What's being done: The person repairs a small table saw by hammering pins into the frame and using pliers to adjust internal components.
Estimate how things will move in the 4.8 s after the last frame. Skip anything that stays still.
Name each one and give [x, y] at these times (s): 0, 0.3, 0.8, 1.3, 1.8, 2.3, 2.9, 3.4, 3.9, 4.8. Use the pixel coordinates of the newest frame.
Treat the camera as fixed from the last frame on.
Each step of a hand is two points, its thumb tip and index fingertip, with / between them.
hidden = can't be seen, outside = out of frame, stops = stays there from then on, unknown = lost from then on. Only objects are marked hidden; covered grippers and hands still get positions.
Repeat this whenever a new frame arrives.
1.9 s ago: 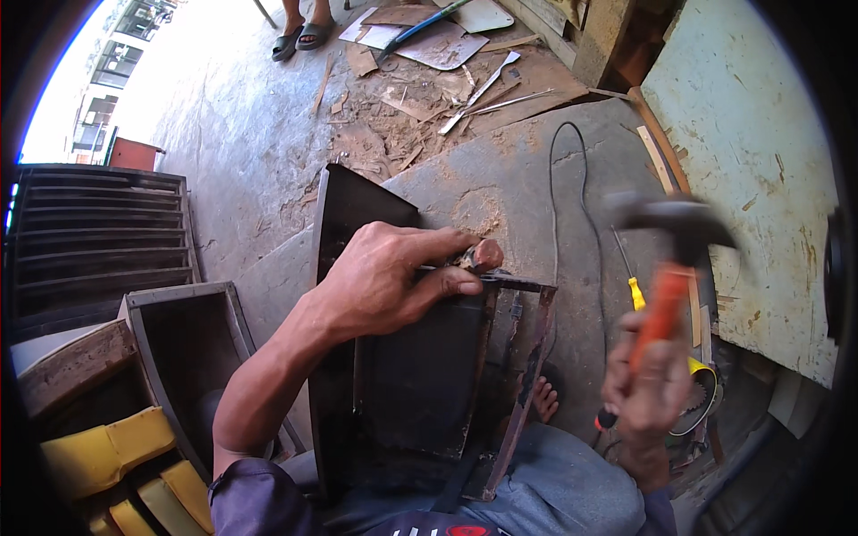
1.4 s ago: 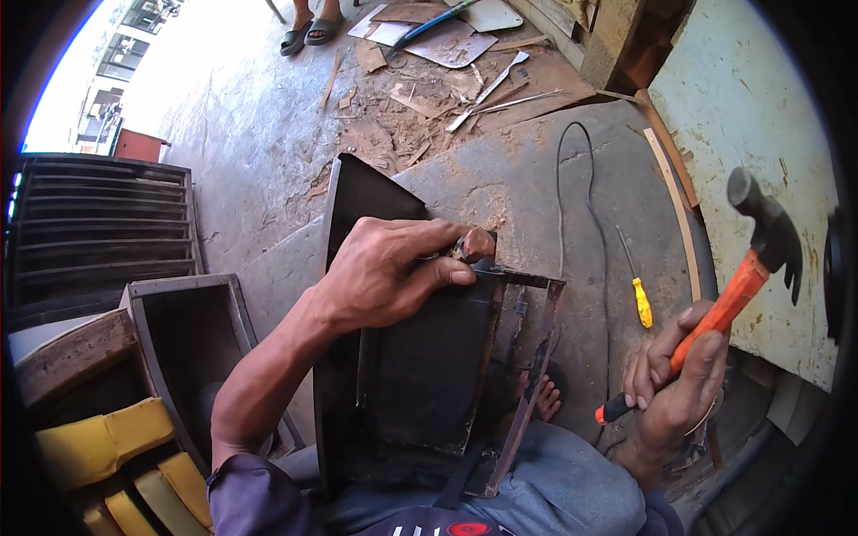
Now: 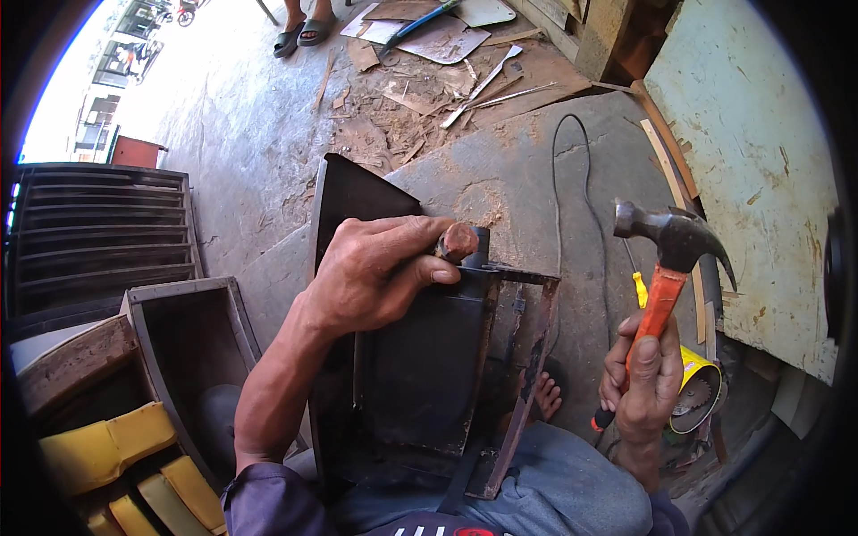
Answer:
claw hammer with orange handle: [662, 297] [663, 290] [658, 292] [657, 292] [641, 292] [693, 281] [665, 288] [648, 295] [633, 301] [669, 292]
right hand: [651, 339]/[624, 326] [652, 330]/[625, 320] [648, 332]/[622, 319] [647, 334]/[620, 322] [615, 346]/[603, 317] [685, 334]/[644, 313] [654, 336]/[621, 322] [641, 343]/[610, 325] [625, 350]/[600, 330] [630, 334]/[623, 313]

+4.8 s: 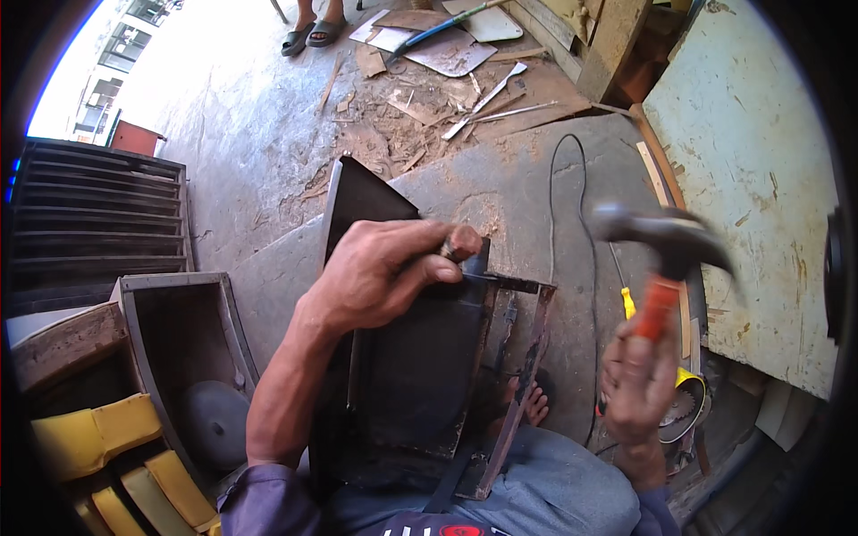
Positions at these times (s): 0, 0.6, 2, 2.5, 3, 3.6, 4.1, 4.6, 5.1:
claw hammer with orange handle: [658, 303] [673, 297] [679, 300] [671, 306] [664, 304] [644, 303] [643, 306] [635, 306] [589, 300]
dark screwdriver with worn reddish butt: [454, 247] [453, 249] [483, 253] stops
left hand: [454, 271]/[451, 245] [452, 273]/[462, 239] [468, 269]/[469, 251] stops
right hand: [622, 339]/[616, 322] [657, 333]/[630, 327] [661, 345]/[628, 330] [652, 351]/[623, 337] [646, 347]/[619, 334] [633, 342]/[606, 332] [631, 343]/[605, 335] [626, 344]/[599, 335] [588, 333]/[576, 325]

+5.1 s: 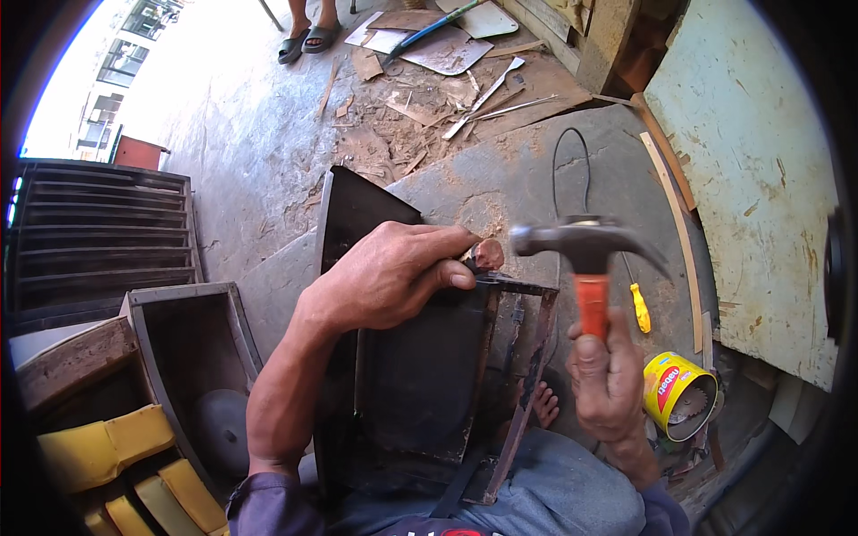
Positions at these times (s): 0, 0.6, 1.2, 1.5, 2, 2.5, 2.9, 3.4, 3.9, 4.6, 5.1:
claw hammer with orange handle: [593, 303] [745, 315] [666, 299] [641, 310] [634, 308] [628, 306] [783, 386] [736, 320] [724, 303] [702, 301] [698, 298]
right hand: [592, 339]/[580, 329] [727, 364]/[682, 329] [655, 346]/[622, 332] [631, 350]/[604, 340] [622, 349]/[598, 341] [618, 347]/[595, 341] [709, 377]/[661, 355] [717, 359]/[682, 344] [706, 340]/[673, 333] [684, 340]/[654, 334] [682, 336]/[653, 331]

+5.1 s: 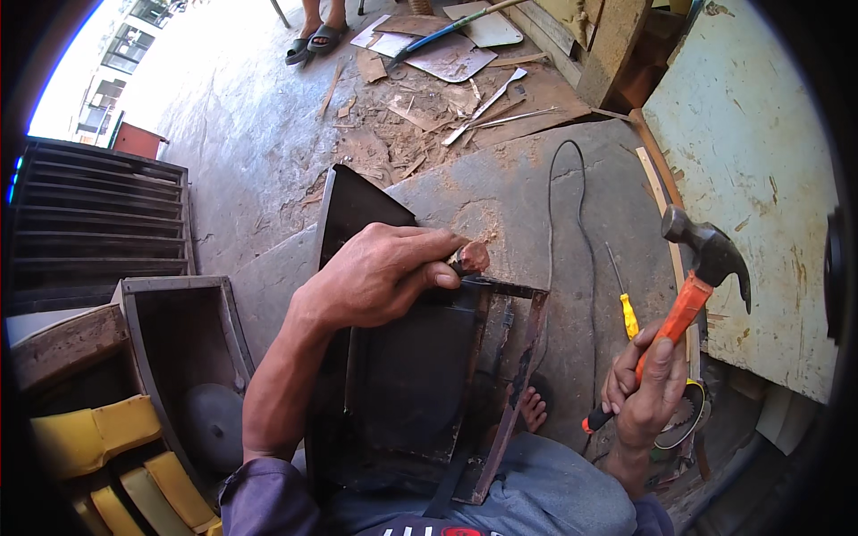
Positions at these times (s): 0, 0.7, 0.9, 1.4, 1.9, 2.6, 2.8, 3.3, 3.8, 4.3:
claw hammer with orange handle: [685, 306] [762, 335] [572, 307] [706, 316] [687, 312] [556, 346] stops
dark screwdriver with worn reddish butt: [464, 260] [473, 256] [464, 257] [458, 248] [434, 249] [308, 286] [323, 300] [321, 301] [203, 278] [321, 257]
yellow-handled screwdriver: [625, 301] [625, 301] [625, 301] [625, 301] [625, 301] [625, 301] [625, 301] [622, 300] [648, 276] [371, 303]
small black metal table saw: [409, 371] [409, 371] [409, 371] [409, 371] [409, 371] [409, 350] [410, 354] [402, 352] [382, 351] [376, 347]
left hand: [452, 280]/[456, 257] [452, 274]/[465, 252] [447, 276]/[451, 261] [443, 270]/[447, 250] [438, 267]/[434, 253] [289, 294]/[309, 262] [349, 303]/[344, 281] [328, 289]/[339, 282] [166, 274]/[188, 243] [343, 254]/[331, 236]
right hand: [669, 341]/[641, 336] [580, 345]/[581, 345] [579, 349]/[577, 348] [698, 350]/[661, 344] [679, 346]/[645, 343] [599, 328]/[602, 327] [580, 341]/[584, 338] [603, 329]/[614, 317] [662, 304]/[664, 284] [461, 340]/[463, 308]

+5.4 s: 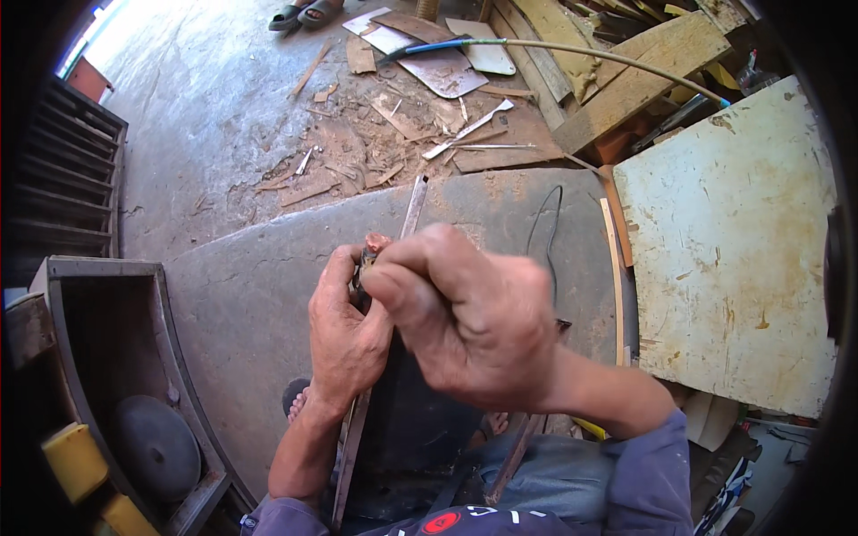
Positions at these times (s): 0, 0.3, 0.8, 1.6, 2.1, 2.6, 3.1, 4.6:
dark screwdriver with worn reddish butt: [366, 268] [358, 277] [366, 283] [391, 303] [241, 364] [387, 340] [399, 342] [372, 365]
small black metal table saw: [416, 409] [447, 342] [425, 398] [425, 398] [425, 398] [436, 403] [431, 406] [451, 370]
left hand: [400, 277]/[382, 257] [387, 272]/[373, 255] [320, 480]/[298, 409] [442, 280]/[399, 263] [264, 357]/[247, 348] [407, 344]/[382, 322] [408, 351]/[397, 329] [373, 366]/[367, 360]
right hand: [359, 313]/[378, 297] [337, 365]/[357, 351] [360, 379]/[381, 363] [334, 373]/[329, 347] [640, 315]/[629, 324] [428, 450]/[397, 435] [414, 453]/[376, 437] [396, 471]/[378, 454]

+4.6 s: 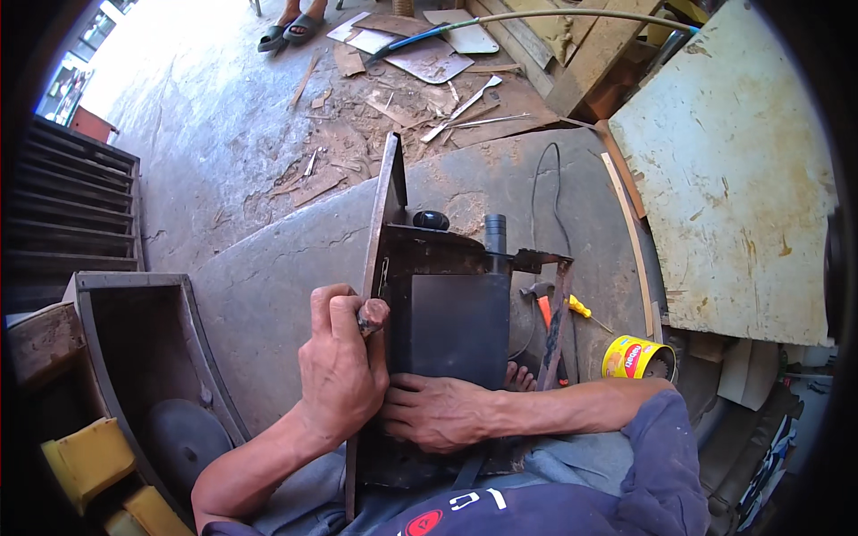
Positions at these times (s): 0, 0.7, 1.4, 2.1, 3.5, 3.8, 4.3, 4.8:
claw hammer with orange handle: [547, 314] [547, 314] [547, 314] [547, 334] [608, 285] [609, 304] [690, 361] [736, 319]
dark screwdriver with worn reddish butt: [367, 320] [362, 367] [355, 361] [411, 241] [426, 293] [486, 287] [496, 265] [418, 257]
small black metal table saw: [456, 328] [454, 337] [454, 316] [458, 310] [445, 330] [441, 361] [441, 361] [450, 341]
left hand: [370, 322]/[361, 314] [363, 357]/[363, 342] [376, 340]/[366, 336] [462, 267]/[436, 232] [472, 300]/[458, 263] [500, 287]/[498, 259] [508, 277]/[506, 258] [446, 266]/[441, 240]
right hand: [413, 442]/[393, 425] [416, 454]/[393, 437] [463, 411]/[460, 396] [545, 353]/[557, 328] [602, 323]/[608, 306] [610, 334]/[616, 310] [686, 362]/[686, 335] [719, 340]/[700, 326]

